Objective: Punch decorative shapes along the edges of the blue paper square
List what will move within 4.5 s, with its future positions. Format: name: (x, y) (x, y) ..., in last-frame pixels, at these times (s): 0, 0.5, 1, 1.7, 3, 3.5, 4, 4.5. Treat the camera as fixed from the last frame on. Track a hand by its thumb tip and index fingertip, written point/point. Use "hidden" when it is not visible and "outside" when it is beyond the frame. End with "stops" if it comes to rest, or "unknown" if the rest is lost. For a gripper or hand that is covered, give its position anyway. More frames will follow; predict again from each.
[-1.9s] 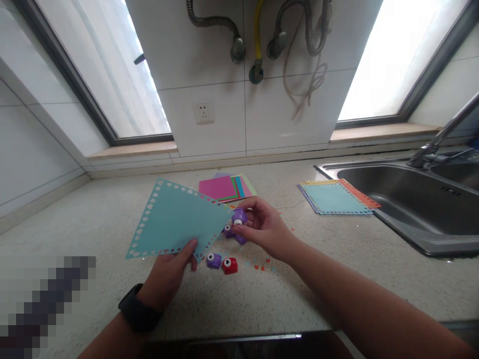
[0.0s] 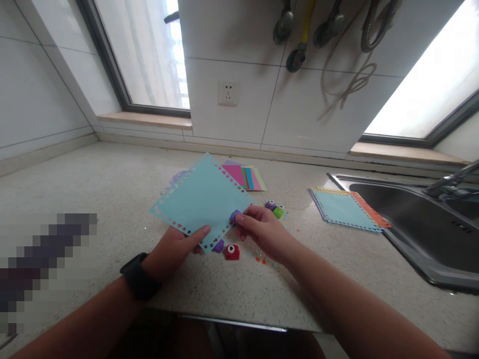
purple craft punch: (236, 217) (235, 219) (234, 220) (233, 220) (247, 210) (247, 235) (243, 242) (242, 242)
left hand: (210, 227)/(209, 230) (211, 228)/(207, 232) (210, 229)/(202, 239) (211, 229)/(208, 229) (209, 229)/(200, 240) stops
right hand: (235, 217)/(237, 223) (232, 218)/(237, 224) (231, 218)/(237, 226) (231, 218)/(237, 225) (246, 206)/(248, 213) (241, 237)/(253, 239) (239, 244)/(251, 246) (238, 245)/(249, 246)

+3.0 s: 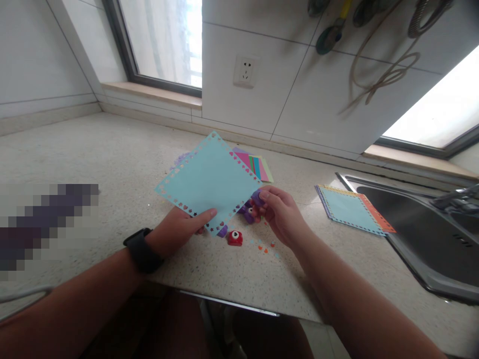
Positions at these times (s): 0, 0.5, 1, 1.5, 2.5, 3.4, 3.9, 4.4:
light blue paper square with punched edges: (210, 182) (210, 180) (213, 181) (216, 183) (217, 183) (216, 184) (195, 171) (192, 171)
purple craft punch: (257, 197) (253, 223) (249, 230) stops
left hand: (217, 213)/(206, 222) (216, 209)/(206, 221) (215, 210)/(207, 220) (216, 212)/(208, 221) (215, 212)/(212, 218) (216, 212)/(209, 221) (206, 197)/(198, 211) (204, 196)/(201, 207)
right hand: (258, 193)/(258, 201) (246, 224)/(258, 228) (244, 231)/(255, 234) (243, 232)/(254, 234) (245, 226)/(241, 223) (248, 225)/(244, 228) (258, 203)/(251, 197) (263, 193)/(254, 185)

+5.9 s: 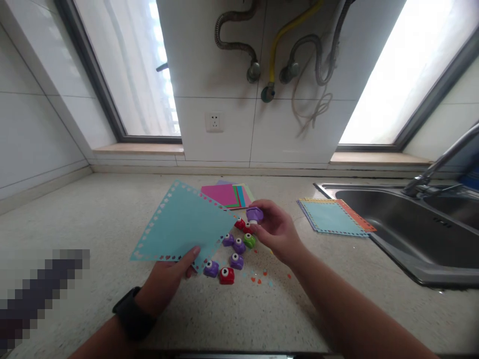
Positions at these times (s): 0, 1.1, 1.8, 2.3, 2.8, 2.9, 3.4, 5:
purple craft punch: (254, 214) (264, 218) (255, 225) (253, 227) (249, 226) (248, 226) (243, 228) (231, 236)
right hand: (250, 226)/(253, 207) (254, 230)/(260, 212) (247, 237)/(253, 218) (244, 240)/(250, 220) (242, 239)/(246, 219) (242, 238)/(246, 218) (239, 239)/(242, 222) (230, 235)/(232, 237)

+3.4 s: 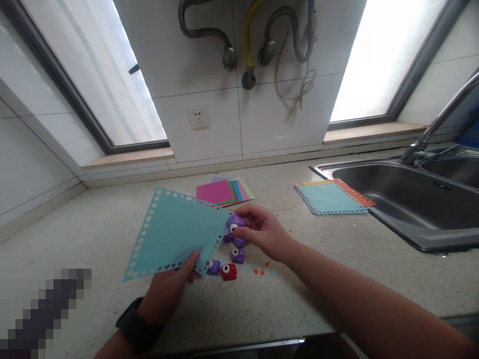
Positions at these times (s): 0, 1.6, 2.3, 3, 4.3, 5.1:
purple craft punch: (234, 223) (226, 233) (225, 233) (232, 224) (238, 248) (237, 249)
right hand: (232, 236)/(234, 217) (224, 233)/(227, 234) (223, 233)/(228, 234) (230, 222)/(233, 224) (236, 256)/(237, 255) (237, 247)/(237, 249)

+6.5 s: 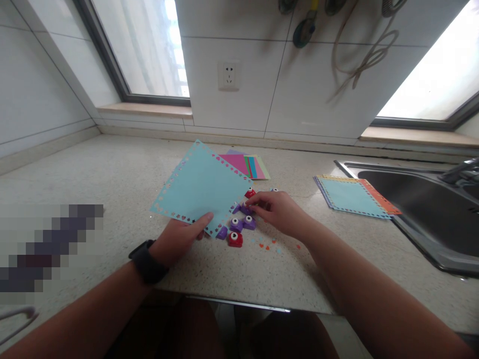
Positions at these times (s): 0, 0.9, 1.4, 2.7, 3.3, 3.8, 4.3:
light blue paper square with punched edges: (202, 188) (202, 189) (198, 187) (195, 187) (197, 188) (193, 192) (191, 192)
green craft punch: hidden hidden (260, 208) (264, 182) (270, 175) (280, 176) (271, 187)
right hand: (253, 208)/(246, 207) (252, 206)/(248, 206) (250, 208)/(243, 205) (263, 191)/(267, 180) (274, 177)/(278, 171) (272, 185)/(277, 169) (264, 202)/(268, 182)

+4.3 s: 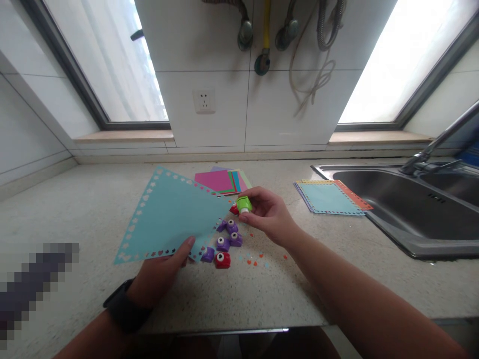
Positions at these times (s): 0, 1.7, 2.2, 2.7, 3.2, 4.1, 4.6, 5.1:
green craft punch: (244, 204) (241, 209) (233, 216) (228, 220) (227, 220) (227, 220) (227, 220) (238, 208)
left hand: (192, 241)/(182, 266) (187, 252)/(190, 255) (191, 246)/(190, 252) (196, 243)/(200, 236) (197, 244)/(199, 235) (197, 244)/(200, 233) (197, 243)/(200, 237) (195, 241)/(187, 258)
right hand: (239, 220)/(242, 199) (236, 225)/(236, 203) (229, 225)/(230, 217) (227, 220)/(230, 225) (225, 219)/(230, 226) (225, 220)/(230, 225) (223, 219)/(229, 225) (236, 203)/(234, 210)

